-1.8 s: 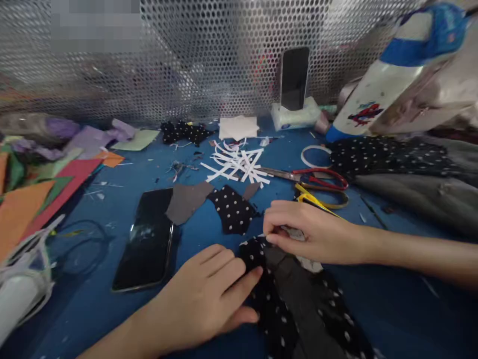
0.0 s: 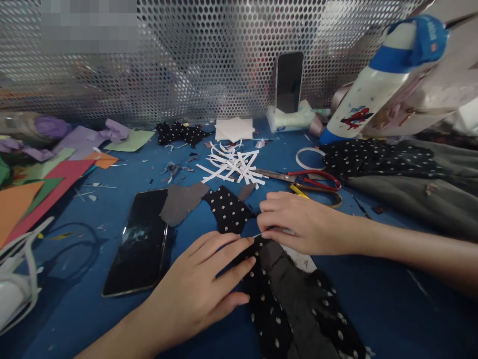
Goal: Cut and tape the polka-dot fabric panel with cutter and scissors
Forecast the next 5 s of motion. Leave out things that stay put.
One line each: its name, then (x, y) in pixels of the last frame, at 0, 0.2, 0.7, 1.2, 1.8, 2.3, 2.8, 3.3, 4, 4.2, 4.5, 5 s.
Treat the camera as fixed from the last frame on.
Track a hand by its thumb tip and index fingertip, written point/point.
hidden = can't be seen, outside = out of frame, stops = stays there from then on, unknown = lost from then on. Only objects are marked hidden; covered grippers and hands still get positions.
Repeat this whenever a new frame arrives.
yellow utility knife: (308, 204) (308, 204) (308, 204) (308, 204) (308, 204) (308, 204) (308, 204) (308, 204) (308, 204) (308, 204) (308, 204) (328, 224)
left hand: (248, 295)/(255, 265) (253, 303)/(257, 264) (255, 301)/(257, 255) (257, 319)/(262, 252) (255, 317)/(261, 251) (253, 315)/(261, 250) (252, 313)/(261, 250) (253, 312)/(260, 251) (250, 309)/(255, 254) (252, 305)/(255, 254) (260, 320)/(274, 255) (275, 344)/(289, 266)
right hand: (265, 233)/(274, 239) (265, 232)/(273, 237) (265, 231)/(275, 237) (266, 232)/(276, 239) (268, 230)/(278, 236) (269, 225)/(278, 229) (268, 227)/(275, 229) (271, 228)/(273, 229) (271, 229)/(275, 231) (271, 229)/(274, 232) (276, 222)/(274, 221) (327, 242)/(335, 223)

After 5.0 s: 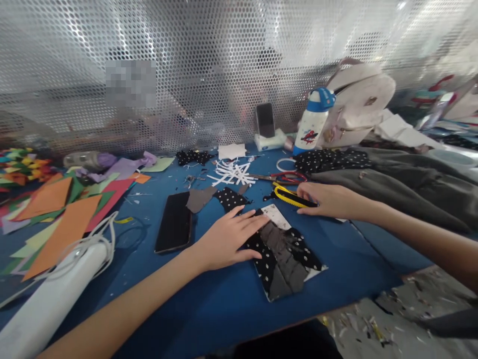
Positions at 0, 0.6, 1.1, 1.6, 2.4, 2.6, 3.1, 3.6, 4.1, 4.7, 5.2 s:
yellow utility knife: (296, 199) (272, 168) (264, 163) (280, 167) (280, 162) (285, 169) (285, 168) (290, 179) (277, 162) (292, 192) (278, 166)
left hand: (265, 263)/(270, 220) (281, 268)/(284, 247) (251, 242)/(255, 228) (251, 243)/(257, 229) (253, 244)/(256, 226) (253, 243)/(257, 227) (249, 245)/(256, 229) (251, 240)/(255, 226) (247, 242)/(255, 228) (249, 242)/(255, 228) (245, 239)/(255, 226)
right hand: (297, 210)/(303, 201) (272, 168)/(267, 175) (265, 179)/(260, 176) (260, 201)/(258, 197) (258, 200)/(258, 200) (259, 204)/(259, 205) (258, 203)/(257, 202) (256, 206)/(258, 210) (257, 202)/(257, 202) (255, 211)/(258, 212) (257, 205)/(257, 205)

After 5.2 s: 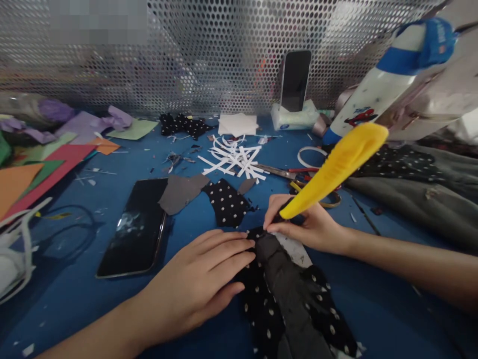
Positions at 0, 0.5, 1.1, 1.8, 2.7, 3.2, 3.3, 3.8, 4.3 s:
yellow utility knife: (329, 176) (341, 200) (310, 180) (352, 233) (319, 184) (293, 196) (292, 198) (299, 181) (235, 195)
left hand: (240, 283)/(258, 260) (240, 282)/(256, 259) (240, 278)/(257, 245) (242, 281)/(257, 245) (239, 278)/(258, 245) (245, 280)/(262, 243) (245, 280)/(262, 244) (246, 288)/(260, 253) (247, 296)/(260, 255)
right hand: (268, 229)/(267, 230) (265, 239)/(265, 238) (262, 233)/(261, 234) (262, 237)/(262, 237) (267, 230)/(267, 231) (262, 232)/(260, 232) (261, 234)/(261, 236) (273, 229)/(268, 219) (197, 229)/(241, 223)

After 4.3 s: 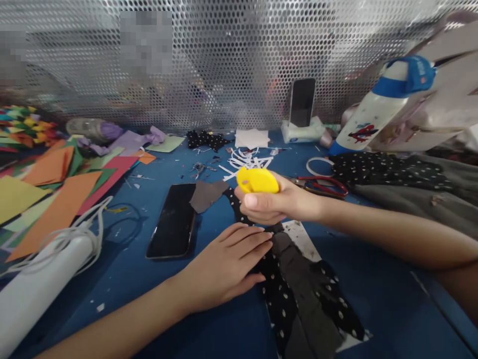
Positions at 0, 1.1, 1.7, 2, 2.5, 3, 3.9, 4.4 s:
yellow utility knife: (261, 187) (275, 167) (281, 165) (276, 171) (279, 169) (275, 170) (277, 168) (284, 166)
right hand: (240, 206)/(264, 209) (259, 167)/(281, 187) (267, 146)/(287, 173) (263, 145)/(280, 163) (267, 142)/(283, 162) (265, 145)/(282, 172) (271, 151)/(287, 179) (275, 162)/(292, 187)

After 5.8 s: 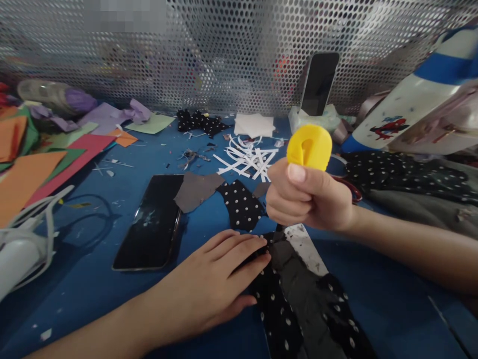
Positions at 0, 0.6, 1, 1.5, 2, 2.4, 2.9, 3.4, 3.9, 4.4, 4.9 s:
yellow utility knife: (303, 168) (315, 163) (312, 187) (319, 182) (321, 176) (318, 176) (298, 180) (281, 184) (324, 168) (295, 178) (304, 184)
left hand: (253, 295)/(271, 259) (255, 296)/(273, 263) (257, 298)/(272, 260) (255, 296)/(272, 263) (255, 295)/(272, 262) (255, 294)/(272, 261) (255, 294)/(272, 261) (255, 296)/(271, 262) (254, 294)/(272, 261) (255, 293)/(273, 262) (249, 284)/(274, 259)
right hand: (293, 167)/(311, 196) (302, 158)/(323, 195) (294, 212)/(321, 225) (300, 195)/(326, 218) (296, 199)/(325, 219) (293, 195)/(323, 218) (274, 194)/(305, 214) (253, 202)/(281, 215) (337, 161)/(318, 213) (297, 177)/(300, 217) (302, 201)/(307, 227)

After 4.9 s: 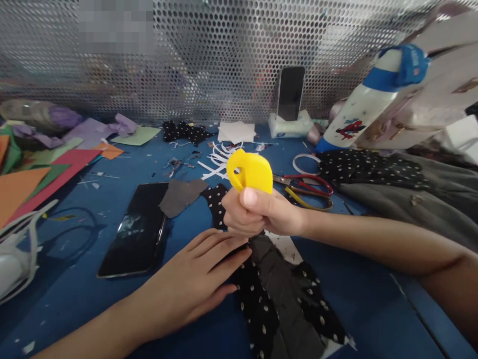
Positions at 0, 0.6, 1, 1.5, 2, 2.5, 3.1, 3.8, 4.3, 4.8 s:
yellow utility knife: (252, 182) (258, 167) (263, 170) (257, 173) (255, 196) (259, 194) (255, 183) (265, 173) (256, 178) (255, 168)
left hand: (231, 280)/(253, 254) (229, 279)/(254, 255) (230, 279)/(253, 255) (232, 281)/(252, 256) (234, 287)/(252, 254) (252, 329)/(256, 250) (250, 319)/(254, 251) (247, 306)/(258, 244) (244, 307)/(257, 245) (241, 304)/(256, 246)
right hand: (241, 193)/(264, 218) (254, 140)/(263, 184) (246, 176)/(266, 204) (241, 176)/(269, 204) (234, 238)/(258, 232) (243, 232)/(263, 225) (228, 214)/(259, 215) (232, 188)/(264, 201) (226, 196)/(256, 210) (228, 168)/(261, 189)

